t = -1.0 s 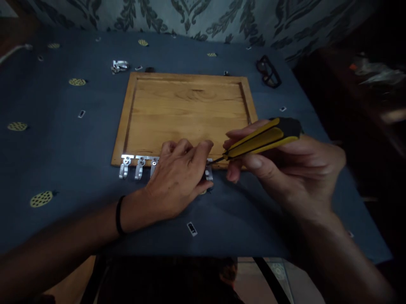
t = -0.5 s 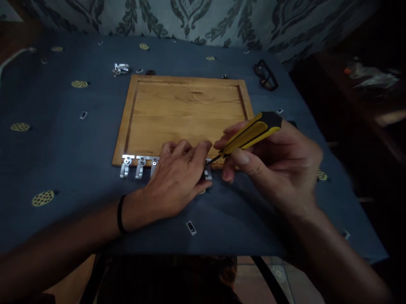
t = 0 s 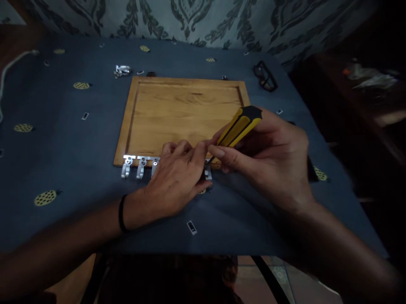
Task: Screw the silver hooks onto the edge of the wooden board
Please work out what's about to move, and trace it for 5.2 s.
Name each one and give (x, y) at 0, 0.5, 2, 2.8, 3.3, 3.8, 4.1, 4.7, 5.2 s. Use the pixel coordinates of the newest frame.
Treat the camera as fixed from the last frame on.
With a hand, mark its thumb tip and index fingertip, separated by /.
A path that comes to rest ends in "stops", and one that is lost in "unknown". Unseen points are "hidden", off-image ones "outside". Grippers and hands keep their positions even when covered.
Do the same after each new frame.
yellow and black screwdriver: (236, 131) (281, 122) (268, 137) (264, 141) (294, 124) (261, 129) (256, 135) (257, 135) (264, 131)
right hand: (201, 155)/(219, 142) (253, 131)/(259, 123) (231, 150)/(246, 133) (239, 151)/(241, 139) (263, 133)/(265, 126) (238, 133)/(246, 133) (234, 141)/(240, 144) (232, 147)/(239, 142) (239, 140)/(245, 135)

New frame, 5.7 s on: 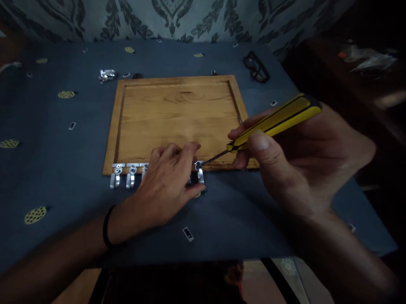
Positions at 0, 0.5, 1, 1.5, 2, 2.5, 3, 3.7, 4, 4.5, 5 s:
yellow and black screwdriver: (268, 126) (257, 131) (256, 140) (257, 145) (259, 144) (306, 127) (269, 134) (299, 138) (301, 130) (275, 134) (262, 140)
right hand: (237, 134)/(240, 129) (226, 143)/(233, 137) (227, 153)/(237, 155) (222, 167)/(238, 142) (228, 166)/(244, 152) (272, 139)/(296, 144) (234, 152)/(255, 147) (270, 151)/(280, 153) unknown

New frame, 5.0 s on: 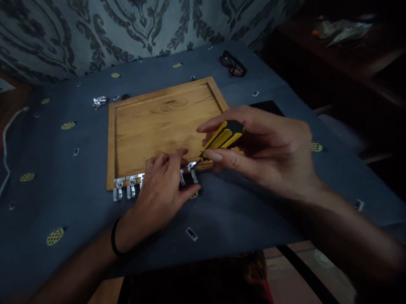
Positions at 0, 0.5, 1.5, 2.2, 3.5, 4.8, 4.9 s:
yellow and black screwdriver: (219, 140) (209, 141) (233, 131) (219, 142) (225, 135) (232, 133) (230, 135)
right hand: (199, 156)/(201, 140) (191, 160)/(204, 155) (208, 140)/(217, 143) (199, 156)/(199, 151) (196, 147)/(215, 151) (208, 142)/(214, 151) (207, 143)/(215, 154)

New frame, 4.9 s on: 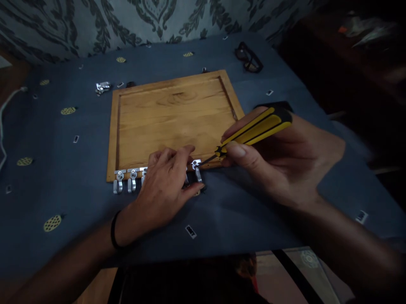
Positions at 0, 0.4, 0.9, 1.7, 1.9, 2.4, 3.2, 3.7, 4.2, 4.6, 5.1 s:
yellow and black screwdriver: (251, 134) (241, 138) (239, 148) (247, 139) (244, 141) (240, 150) (258, 140) (244, 146) (236, 146) (237, 157) (305, 122)
right hand: (222, 141)/(229, 153) (209, 152)/(227, 156) (202, 157)/(229, 160) (222, 145)/(220, 141) (214, 151)/(217, 144) (214, 159)/(218, 164) (217, 158)/(222, 143) (215, 152)/(227, 162) (217, 161)/(216, 154) (205, 167)/(229, 166) (242, 136)/(251, 143)

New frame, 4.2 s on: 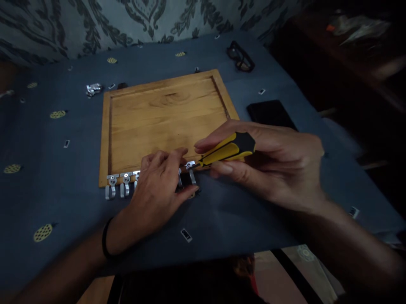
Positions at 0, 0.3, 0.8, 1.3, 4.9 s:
yellow and black screwdriver: (225, 149) (226, 161) (291, 125) (234, 145) hidden
right hand: (207, 165)/(204, 158) (194, 171)/(219, 170) (230, 140)/(239, 146) (204, 154)/(227, 163) unknown

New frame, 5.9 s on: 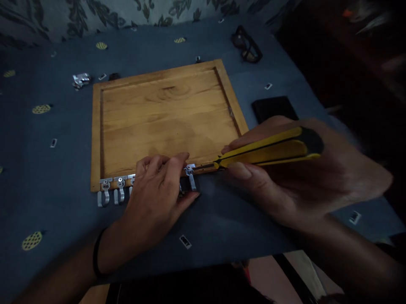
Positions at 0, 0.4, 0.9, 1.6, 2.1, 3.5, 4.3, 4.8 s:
yellow and black screwdriver: (264, 151) (252, 148) (257, 154) (261, 154) (247, 146) (239, 159) (248, 165) (254, 145)
right hand: (215, 159)/(234, 166) (213, 155)/(238, 163) (216, 160)/(237, 175) (219, 161)/(234, 173) (213, 153)/(236, 161) (203, 169)/(205, 157) (206, 168)/(217, 180) (219, 155)/(217, 158)

